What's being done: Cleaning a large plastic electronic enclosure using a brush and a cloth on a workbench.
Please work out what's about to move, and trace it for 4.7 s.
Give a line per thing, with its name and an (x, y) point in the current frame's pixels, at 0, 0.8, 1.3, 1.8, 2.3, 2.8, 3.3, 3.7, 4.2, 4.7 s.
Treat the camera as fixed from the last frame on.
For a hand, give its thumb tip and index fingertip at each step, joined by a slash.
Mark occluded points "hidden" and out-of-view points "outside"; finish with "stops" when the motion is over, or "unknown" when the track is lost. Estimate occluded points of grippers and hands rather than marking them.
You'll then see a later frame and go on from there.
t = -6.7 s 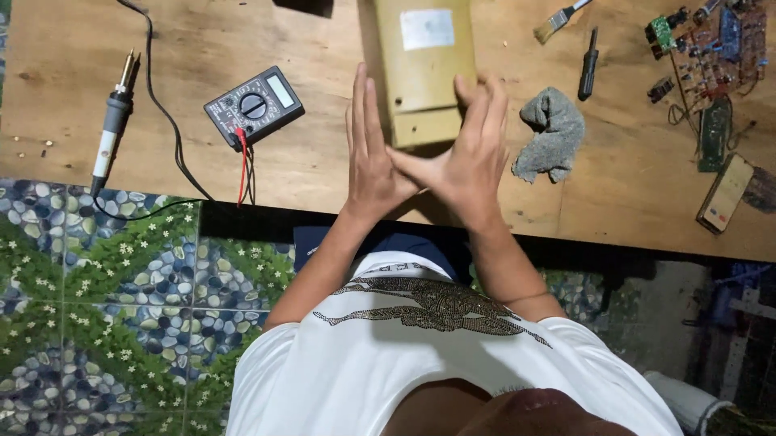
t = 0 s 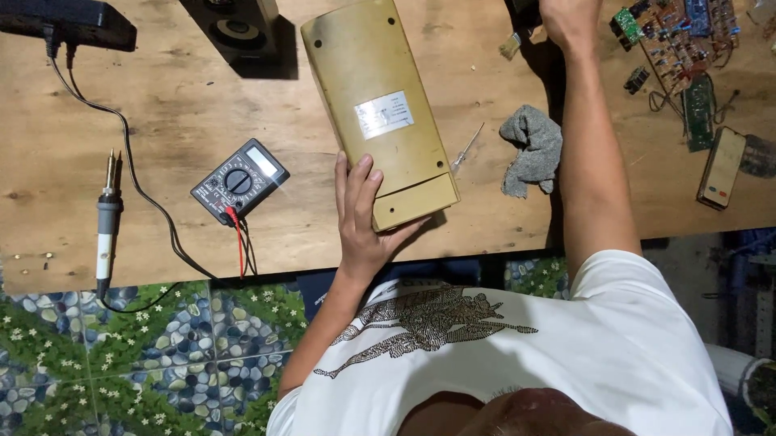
large tan plastic enclosure: (378, 111) (382, 111) (382, 130) (388, 141) (381, 142) (376, 143) (377, 127) (374, 124) (382, 119) (382, 115)
clear-handled tester screwdriver: (464, 153) (464, 153) (473, 133) (483, 112) (483, 128) (459, 142) (454, 157) (449, 194) (482, 185) (471, 179)
left hand: (430, 212)/(382, 171) (432, 213)/(384, 172) (435, 218)/(387, 180) (434, 222)/(387, 185) (429, 221)/(375, 186) (427, 218)/(372, 188) (427, 213)/(375, 181) (429, 220)/(377, 173) stops

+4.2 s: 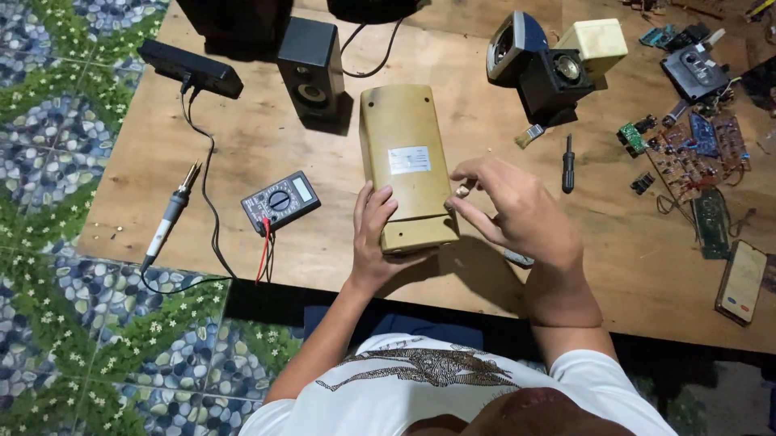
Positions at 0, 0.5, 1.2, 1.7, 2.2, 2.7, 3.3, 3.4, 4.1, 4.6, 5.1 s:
right hand: (455, 195)/(452, 176) (452, 193)/(450, 182) (448, 207)/(446, 175) (456, 194)/(460, 172) (460, 191)/(468, 183) (459, 187)/(470, 190) (464, 194)/(467, 192) (457, 196)/(470, 186) (453, 190)/(467, 189) (458, 198)/(466, 188) (459, 192)/(470, 195)

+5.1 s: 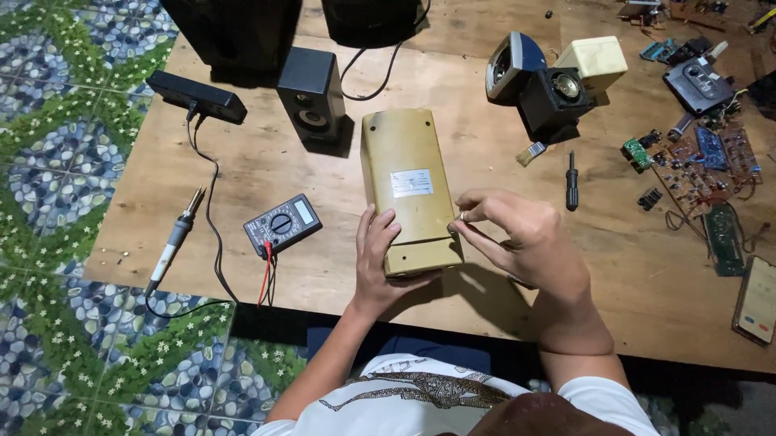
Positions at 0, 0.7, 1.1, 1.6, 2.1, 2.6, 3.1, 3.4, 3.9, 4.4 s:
left hand: (441, 269)/(399, 225) (440, 268)/(398, 224) (453, 282)/(365, 215) (466, 265)/(374, 222) (459, 258)/(402, 220) (461, 264)/(421, 231) (455, 267)/(421, 234) stops
right hand: (458, 218)/(469, 221) (461, 224)/(468, 224) (464, 218)/(473, 221) (456, 224)/(472, 226) (454, 211)/(469, 213) (454, 213)/(462, 214) (447, 221)/(447, 207) (455, 227)/(438, 207) (448, 233)/(444, 203) (444, 233)/(447, 192)

